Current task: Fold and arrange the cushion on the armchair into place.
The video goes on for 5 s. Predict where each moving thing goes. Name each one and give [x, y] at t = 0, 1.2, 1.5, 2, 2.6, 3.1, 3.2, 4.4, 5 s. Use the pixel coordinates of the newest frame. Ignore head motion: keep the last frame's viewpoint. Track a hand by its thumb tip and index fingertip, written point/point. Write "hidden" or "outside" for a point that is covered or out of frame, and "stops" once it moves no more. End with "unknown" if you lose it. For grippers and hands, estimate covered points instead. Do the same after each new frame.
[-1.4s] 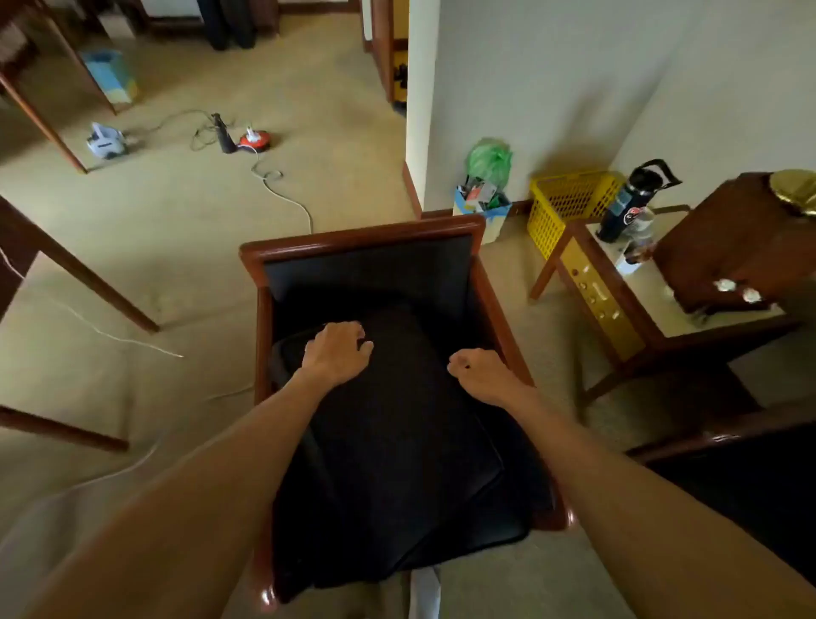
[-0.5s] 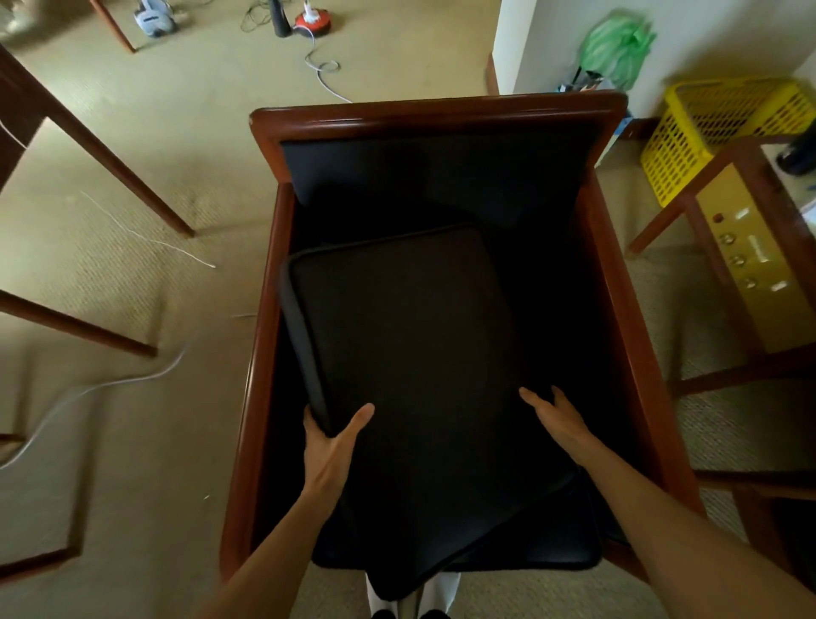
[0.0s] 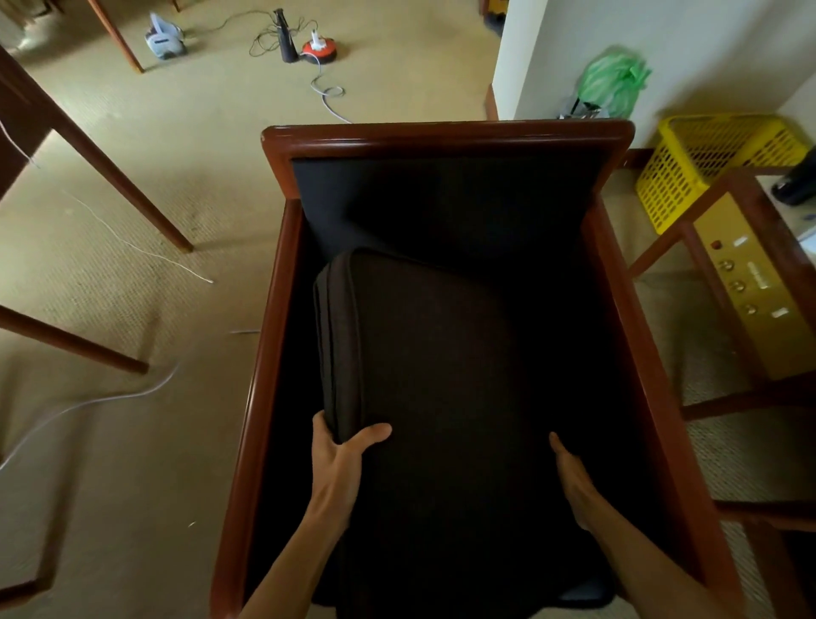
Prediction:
dark rectangular cushion: [440, 440] [468, 399] [451, 394] [451, 286] [462, 278] [459, 265] [456, 250] [448, 217] [460, 208]
left hand: [393, 422]/[348, 401] [412, 331]/[493, 266] [381, 327]/[446, 265] [378, 292]/[389, 202] [366, 304]/[370, 228] [369, 290]/[368, 225] [367, 279]/[365, 212] [381, 211]/[361, 138] [452, 125]/[424, 99]
right hand: [551, 428]/[555, 447] [482, 454]/[549, 403] [467, 445]/[534, 396] [535, 328]/[548, 249] [557, 318]/[559, 241] [557, 288]/[555, 222] [560, 263]/[558, 200] [544, 210]/[551, 140] [581, 153]/[587, 109]

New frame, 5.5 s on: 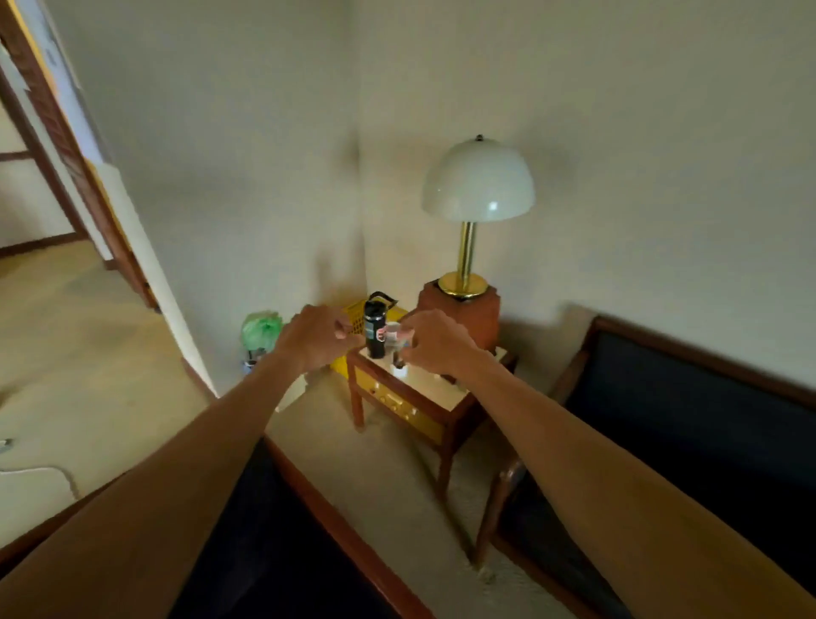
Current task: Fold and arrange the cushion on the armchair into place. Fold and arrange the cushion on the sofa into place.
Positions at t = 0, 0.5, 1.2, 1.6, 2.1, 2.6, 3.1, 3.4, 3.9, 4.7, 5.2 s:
dark rectangular cushion: hidden outside outside outside outside outside outside outside [705, 457] [665, 423] [662, 422]
left hand: [367, 340]/[352, 336] outside outside outside outside outside outside outside [713, 440]/[730, 406] [672, 391]/[692, 364] [671, 384]/[690, 357]
right hand: [404, 351]/[397, 338] outside outside outside outside outside outside outside outside [773, 430]/[783, 403] [769, 422]/[784, 395]

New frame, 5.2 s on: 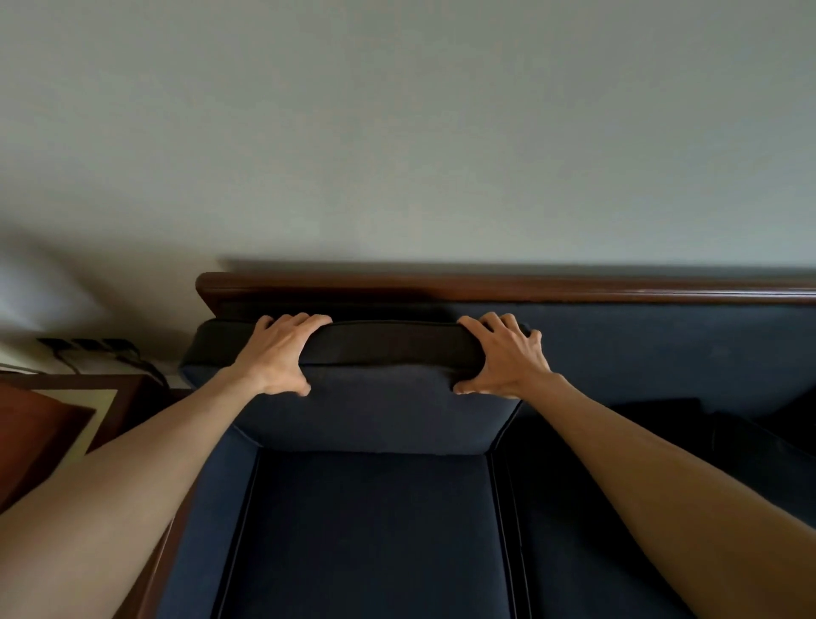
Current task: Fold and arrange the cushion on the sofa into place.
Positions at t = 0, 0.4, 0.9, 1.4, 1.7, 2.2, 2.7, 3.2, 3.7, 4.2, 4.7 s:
dark rectangular cushion: [765, 466] [765, 466] [765, 466] [765, 466] [765, 466] [765, 466] outside outside outside [808, 500] [607, 412]
left hand: [313, 393]/[328, 317] [317, 363]/[324, 289] [346, 367]/[332, 298] [749, 415]/[719, 394] outside [811, 579]/[742, 525] [790, 573]/[706, 540] outside/[763, 453] outside outside [699, 435]/[713, 365]
right hand: [454, 390]/[460, 322] [459, 349]/[471, 295] [464, 354]/[476, 299] [775, 417]/[753, 407] outside outside outside outside outside outside [787, 451]/[771, 374]

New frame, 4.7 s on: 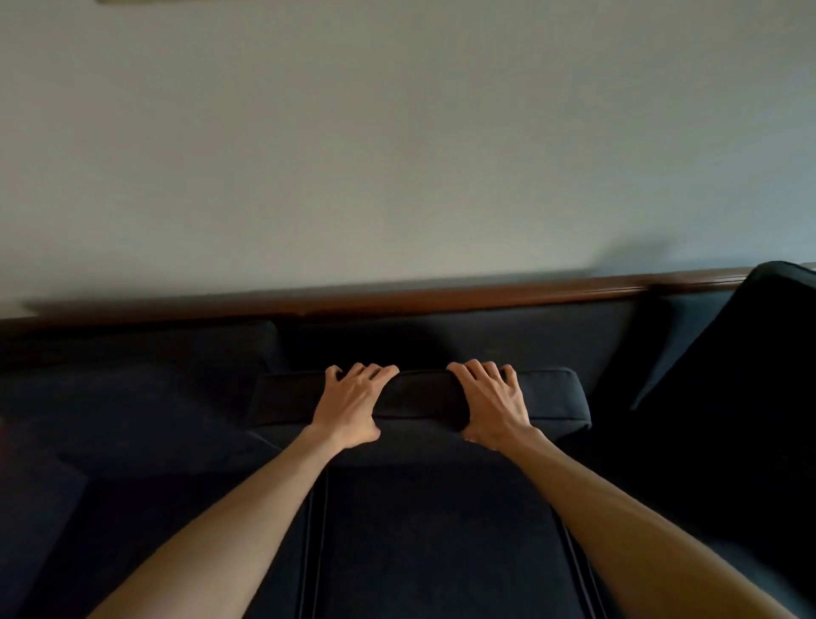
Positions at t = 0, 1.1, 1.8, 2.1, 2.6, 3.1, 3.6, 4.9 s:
dark rectangular cushion: [418, 415] [410, 392] [385, 383] stops
dark rectangular cushion: [739, 383] [739, 383] [739, 383] [739, 383] [745, 389] [734, 407] [742, 417] [687, 441]
left hand: [379, 429]/[395, 366] [380, 363]/[391, 307] [584, 313]/[570, 268] outside outside outside/[788, 286] outside outside/[802, 359]
right hand: [457, 436]/[450, 369] [458, 357]/[454, 307] [617, 322]/[605, 303] outside outside outside outside outside

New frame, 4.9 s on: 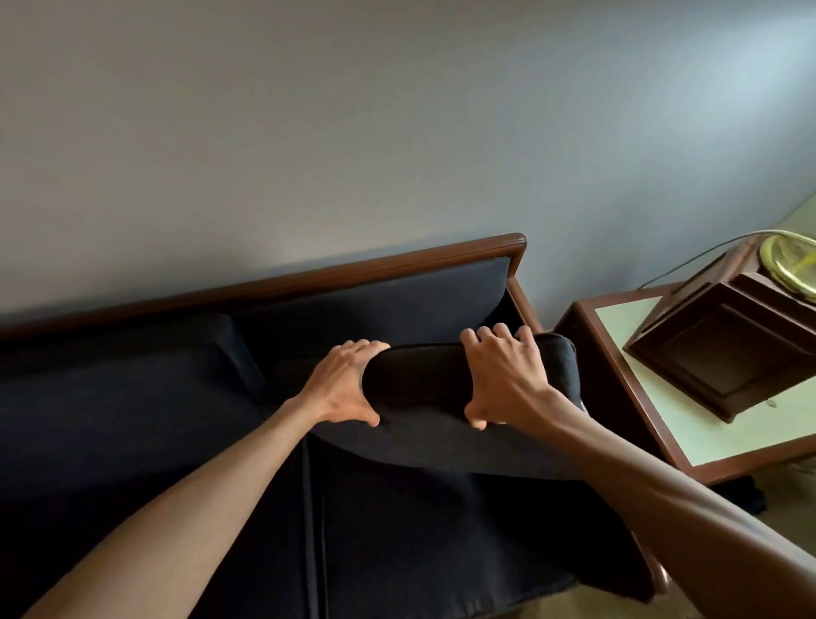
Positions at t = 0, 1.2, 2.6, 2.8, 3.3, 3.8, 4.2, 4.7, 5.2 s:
dark rectangular cushion: [433, 408] [408, 376] [399, 364] [399, 364] [399, 364] [419, 422] [411, 384] [407, 376] [399, 360]
left hand: [381, 425]/[388, 349] [367, 387]/[364, 327] [392, 307]/[381, 293] [472, 295]/[458, 292] [432, 489]/[432, 409] [393, 491]/[400, 422] [387, 394]/[391, 329] [374, 362]/[384, 308] [362, 328]/[353, 294]
right hand: [474, 420]/[470, 350] [471, 364]/[450, 308] [472, 308]/[464, 293] [529, 315]/[521, 303] [523, 492]/[507, 417] [504, 475]/[483, 400] [473, 380]/[454, 320] [463, 345]/[439, 304] [451, 319]/[445, 276]

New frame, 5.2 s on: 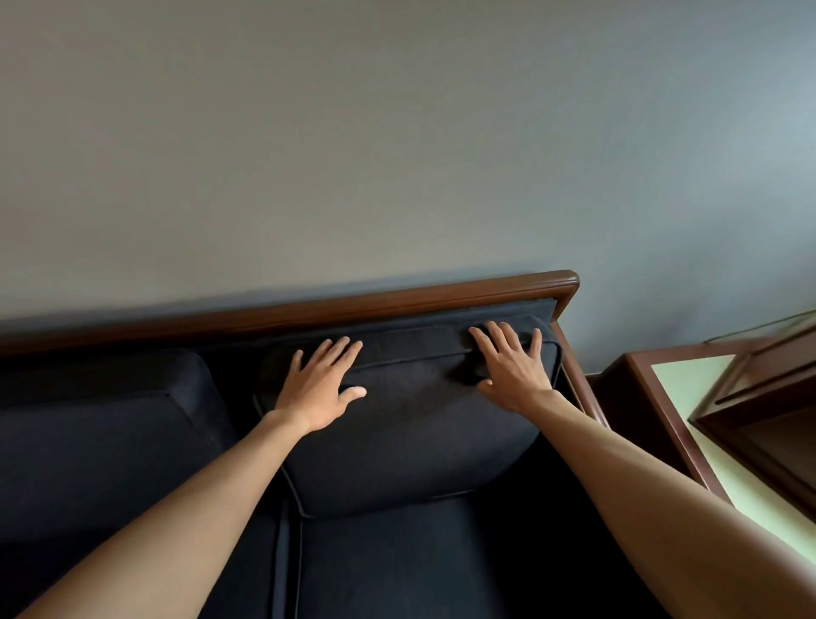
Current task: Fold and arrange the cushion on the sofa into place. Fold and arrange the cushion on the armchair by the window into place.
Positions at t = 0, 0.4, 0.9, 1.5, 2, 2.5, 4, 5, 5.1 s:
left hand: [363, 387]/[356, 339] [372, 379]/[365, 339] outside/[804, 354] unknown
right hand: [480, 380]/[475, 323] [474, 380]/[473, 324] outside unknown

